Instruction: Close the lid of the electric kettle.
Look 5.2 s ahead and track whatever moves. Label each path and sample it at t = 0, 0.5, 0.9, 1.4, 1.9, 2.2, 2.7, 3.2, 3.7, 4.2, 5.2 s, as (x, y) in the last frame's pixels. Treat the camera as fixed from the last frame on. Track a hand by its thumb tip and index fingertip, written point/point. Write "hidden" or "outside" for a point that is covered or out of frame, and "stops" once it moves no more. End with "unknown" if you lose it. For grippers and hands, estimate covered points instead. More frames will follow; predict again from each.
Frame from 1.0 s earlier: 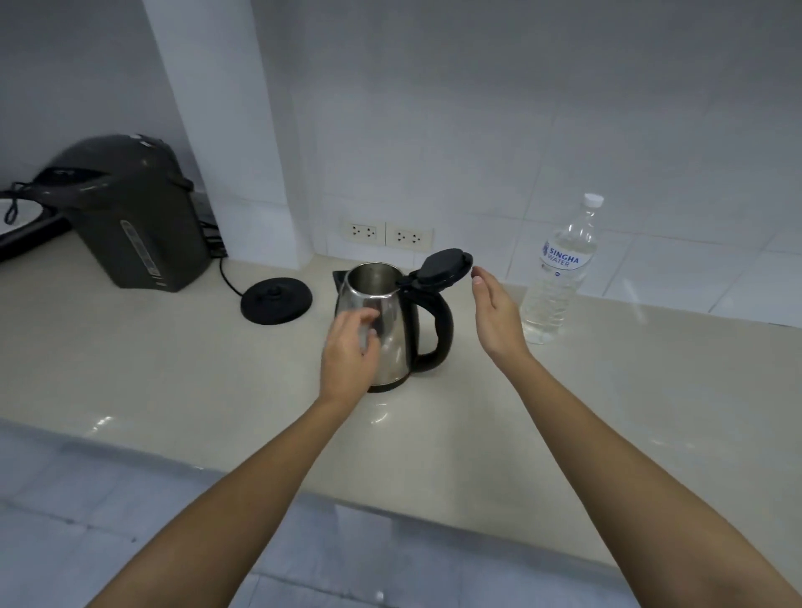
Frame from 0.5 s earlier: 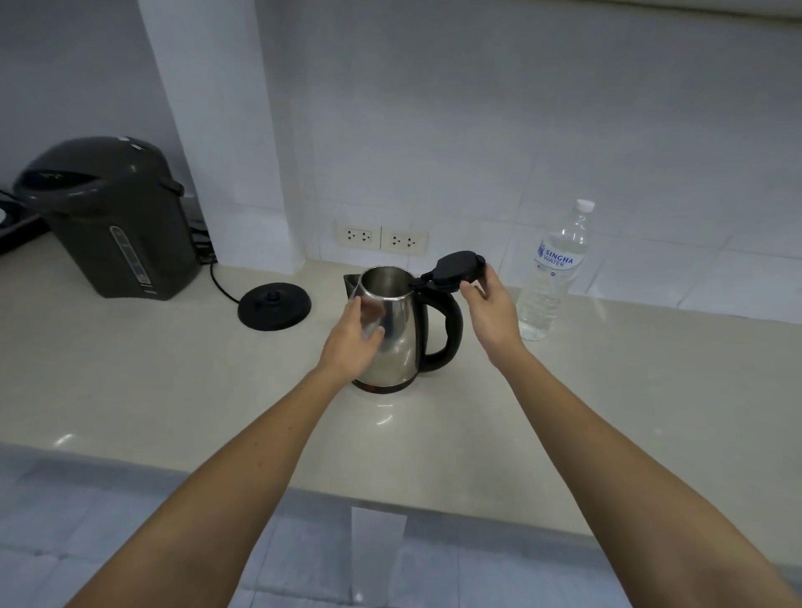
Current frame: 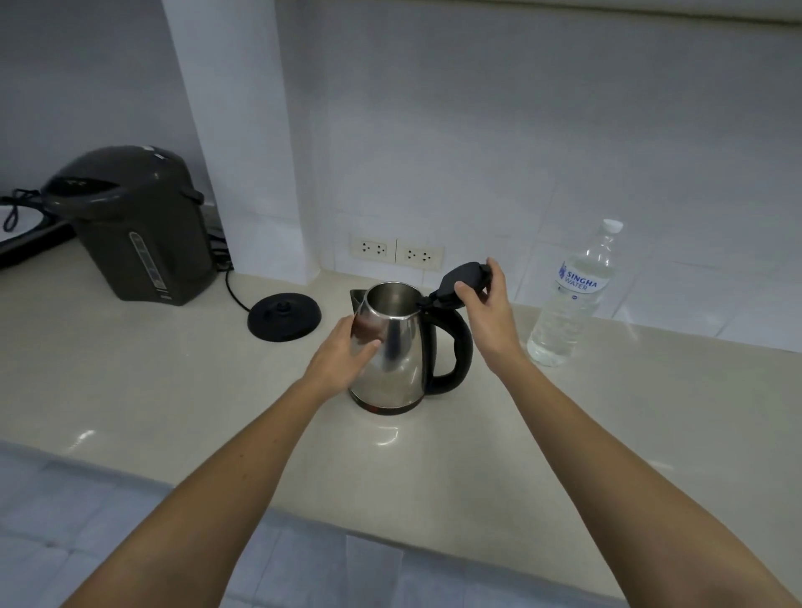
stainless steel electric kettle: (393, 349) (389, 344) (381, 343) (380, 344) (379, 343) (379, 342) (380, 344) (389, 346) (392, 344) (354, 312) (268, 266)
left hand: (378, 341)/(364, 323) (379, 345)/(363, 315) (376, 347)/(357, 312) (376, 347)/(355, 310) (376, 349)/(355, 312) (375, 348)/(355, 312) (378, 349)/(356, 316) (378, 353)/(355, 321) (379, 350)/(361, 319) (341, 316)/(333, 310) (259, 267)/(256, 267)
right hand: (459, 284)/(487, 260) (404, 267)/(427, 230) (379, 261)/(378, 246) (374, 275)/(394, 269) (381, 282)/(400, 291) (386, 280)/(403, 287) (377, 279)/(399, 277) (462, 309)/(441, 323) (463, 311)/(444, 327) (421, 270)/(407, 292) (332, 233)/(319, 252)

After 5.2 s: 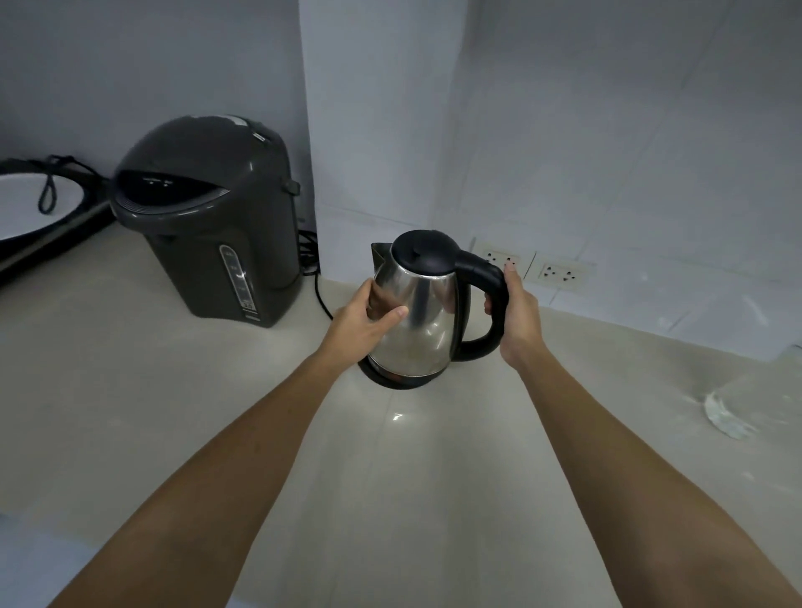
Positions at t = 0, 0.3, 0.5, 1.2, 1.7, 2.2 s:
left hand: (403, 309)/(393, 304) (400, 305)/(389, 300) (398, 306)/(387, 301) (397, 317)/(381, 291) (398, 319)/(375, 291) (398, 292)/(368, 259)
right hand: (506, 267)/(483, 290) (500, 268)/(477, 287) (496, 270)/(475, 289) (490, 280)/(494, 259) (470, 304)/(488, 259) (492, 301)/(509, 257)

